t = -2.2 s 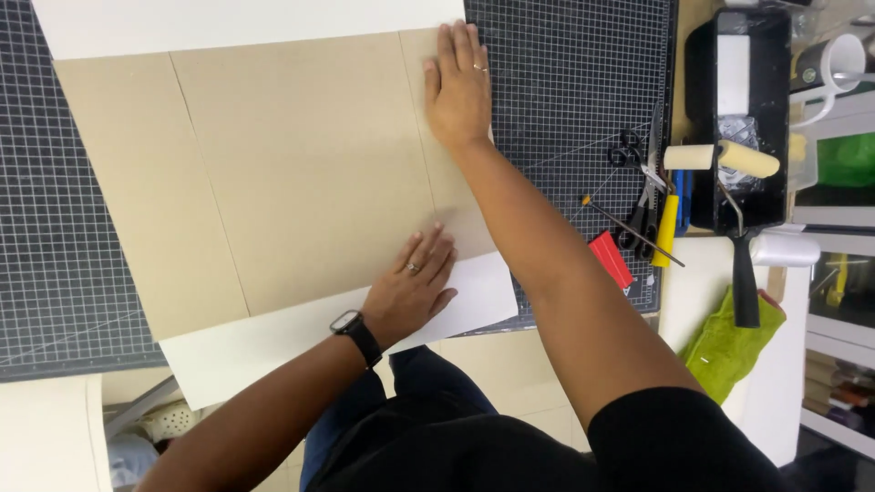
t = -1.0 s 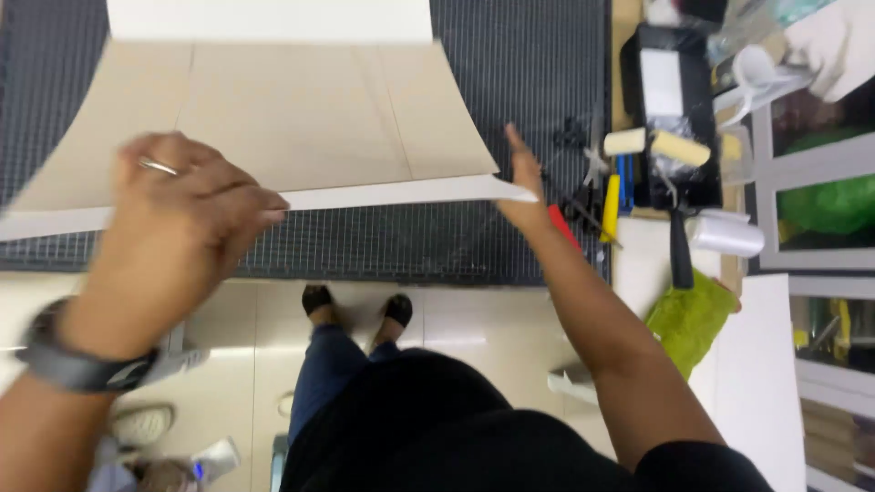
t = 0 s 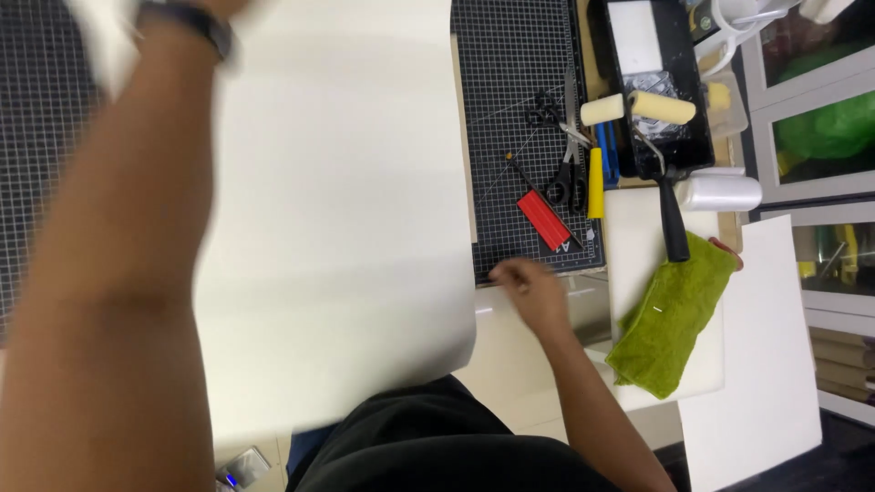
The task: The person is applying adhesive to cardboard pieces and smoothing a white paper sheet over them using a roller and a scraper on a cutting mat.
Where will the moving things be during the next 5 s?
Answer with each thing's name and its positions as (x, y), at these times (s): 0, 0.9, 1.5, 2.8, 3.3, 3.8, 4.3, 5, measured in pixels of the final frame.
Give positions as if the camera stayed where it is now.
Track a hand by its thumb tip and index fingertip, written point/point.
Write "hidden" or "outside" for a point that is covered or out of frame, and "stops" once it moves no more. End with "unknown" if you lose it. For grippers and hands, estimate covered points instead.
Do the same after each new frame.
red plastic scraper: (543, 220) (533, 197) (454, 188) (393, 192) (401, 206) (401, 215) (399, 202) (405, 190)
thin dark stick with orange tip: (533, 189) (533, 174) (555, 175) stops
left hand: (206, 39)/(215, 13) (408, 310)/(406, 269) (396, 304)/(394, 270) (398, 298)/(386, 263) stops
right hand: (496, 276)/(495, 272) (529, 213)/(538, 200) (445, 197)/(450, 179) (399, 197)/(388, 182) (406, 207)/(399, 197) (410, 217)/(400, 208) (409, 203)/(398, 192) (424, 192)/(405, 181)

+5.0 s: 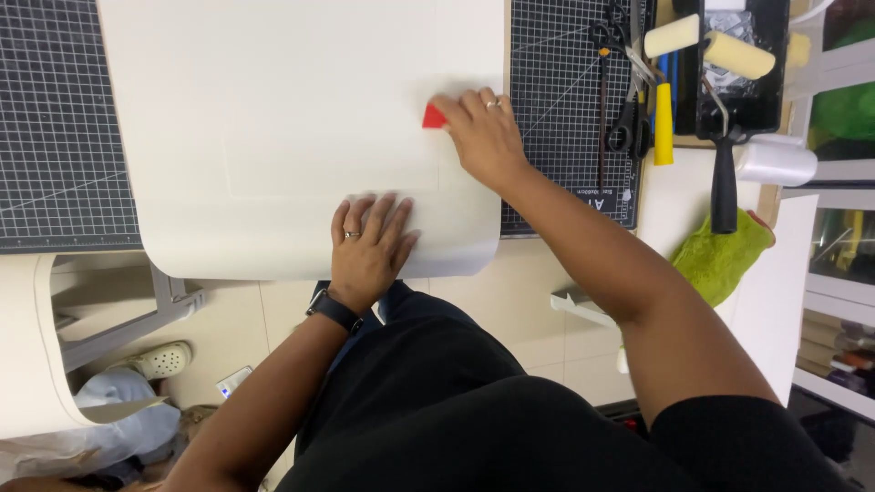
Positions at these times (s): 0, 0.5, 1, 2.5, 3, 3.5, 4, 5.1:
red plastic scraper: (435, 116) (448, 176) (448, 167) (425, 71) outside outside outside (447, 189)
left hand: (416, 232)/(409, 202) (414, 232)/(411, 198) (411, 230)/(411, 199) (333, 36)/(337, 12) (339, 10)/outside (353, 2)/outside (353, 5)/outside (360, 7)/outside
right hand: (458, 121)/(438, 105) (459, 182)/(446, 158) (458, 174)/(448, 152) (439, 102)/(432, 56) outside outside outside (469, 191)/(437, 169)

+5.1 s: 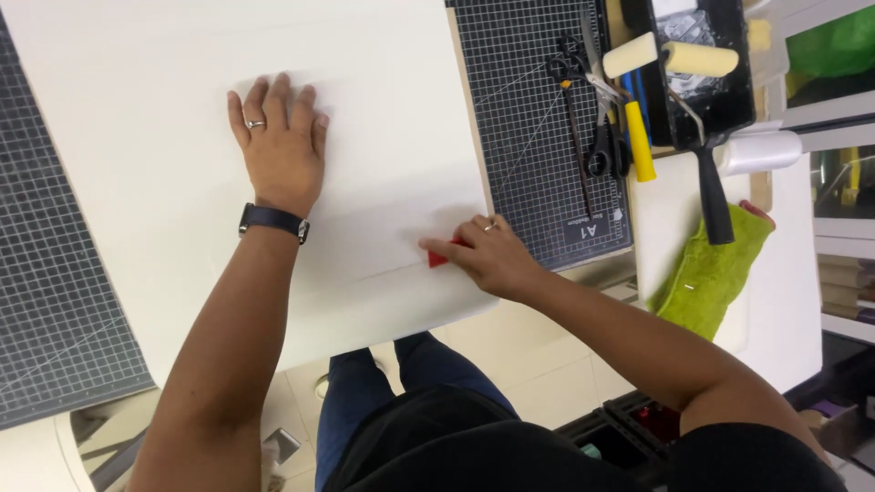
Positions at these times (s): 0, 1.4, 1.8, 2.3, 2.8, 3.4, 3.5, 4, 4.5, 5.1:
red plastic scraper: (440, 256) outside outside (199, 180) (179, 283) (208, 231) (217, 261) (194, 266) (129, 283) (165, 321)
left hand: (318, 112)/(309, 90) (359, 81)/(338, 54) (354, 92)/(344, 65) (292, 331)/(262, 285) (259, 367)/(232, 318) (248, 382)/(226, 335) (250, 380)/(228, 332) (243, 388)/(217, 344) (238, 391)/(215, 348) (212, 399)/(185, 362)
right hand: (462, 252)/(427, 240) (402, 4)/outside (357, 12)/outside (231, 187)/(195, 173) (196, 287)/(172, 267) (224, 241)/(203, 216) (234, 272)/(219, 249) (213, 276)/(194, 254) (153, 292)/(122, 271) (184, 330)/(162, 310)

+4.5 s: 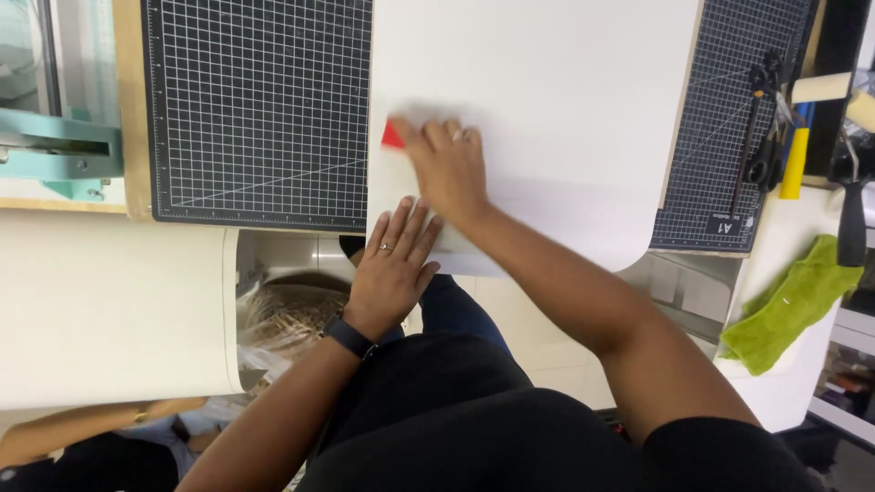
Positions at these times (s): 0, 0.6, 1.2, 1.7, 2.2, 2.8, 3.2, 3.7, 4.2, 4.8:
red plastic scraper: (392, 134) (406, 180) (386, 165) outside outside outside outside outside outside outside
left hand: (440, 263)/(440, 217) (419, 262)/(423, 219) (420, 264)/(420, 221) (415, 261)/(413, 218) (422, 252)/(416, 217) (484, 155)/(484, 108) (482, 24)/outside (484, 25)/outside (475, 16)/outside (451, 133)/(451, 82)
right hand: (406, 150)/(394, 121) (418, 192)/(409, 168) (397, 177)/(385, 148) outside outside outside outside outside outside outside

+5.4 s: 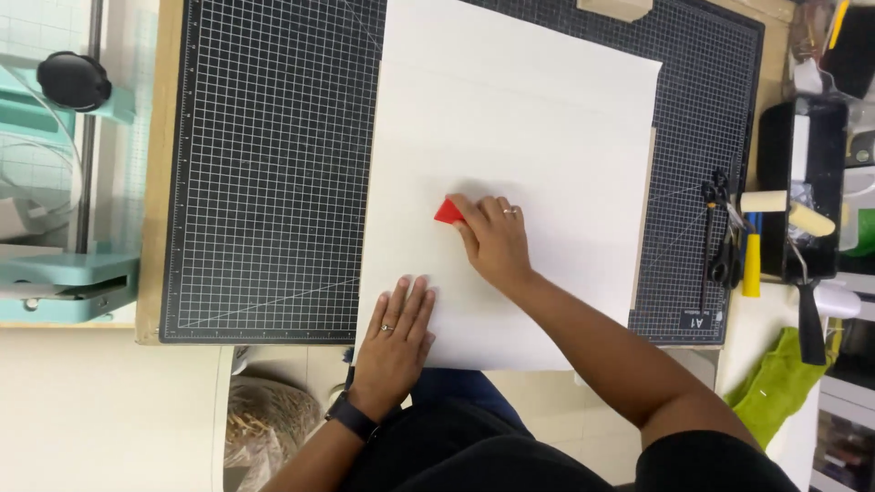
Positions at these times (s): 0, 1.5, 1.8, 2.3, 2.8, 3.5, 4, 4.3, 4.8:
red plastic scraper: (450, 212) (445, 245) (435, 258) (407, 71) (395, 48) (373, 204) (367, 288) (371, 290) (516, 302)
left hand: (432, 330)/(433, 291) (429, 353)/(431, 310) (428, 353)/(430, 311) (427, 358)/(427, 316) (427, 356)/(426, 315) (420, 359)/(422, 317) (411, 362)/(412, 342) (412, 362)/(413, 342) (413, 362)/(428, 338)
right hand: (461, 219)/(454, 199) (453, 259)/(452, 233) (446, 271)/(438, 247) (422, 90)/(418, 56) (411, 65)/(403, 25) (384, 217)/(377, 188) (377, 299)/(368, 274) (383, 299)/(373, 280) (526, 304)/(520, 294)

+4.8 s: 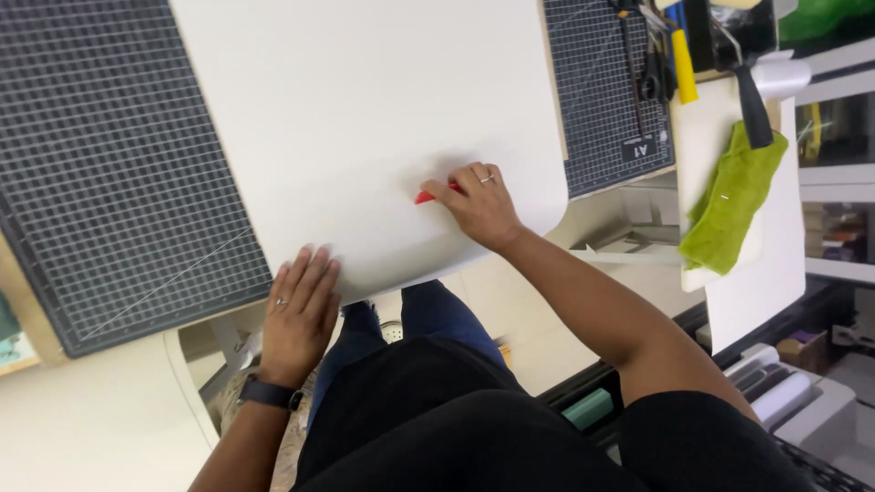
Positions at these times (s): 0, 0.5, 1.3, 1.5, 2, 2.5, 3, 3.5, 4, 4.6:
red plastic scraper: (428, 195) (562, 160) (541, 148) (540, 156) (517, 41) outside outside (506, 105) (501, 91) (514, 173)
left hand: (339, 290)/(341, 261) (342, 287)/(343, 259) (500, 120)/(487, 76) (496, 119)/(485, 74) (484, 68)/(466, 18) (483, 61)/(462, 18) (467, 60)/(458, 25) (460, 65)/(459, 31) (472, 96)/(462, 56) (467, 96)/(463, 57)
right hand: (439, 194)/(428, 185) (570, 161)/(567, 150) (550, 150)/(540, 134) (551, 162)/(541, 148) (538, 48)/(521, 31) outside outside (518, 111)/(506, 93) (512, 101)/(502, 81) (525, 174)/(511, 162)

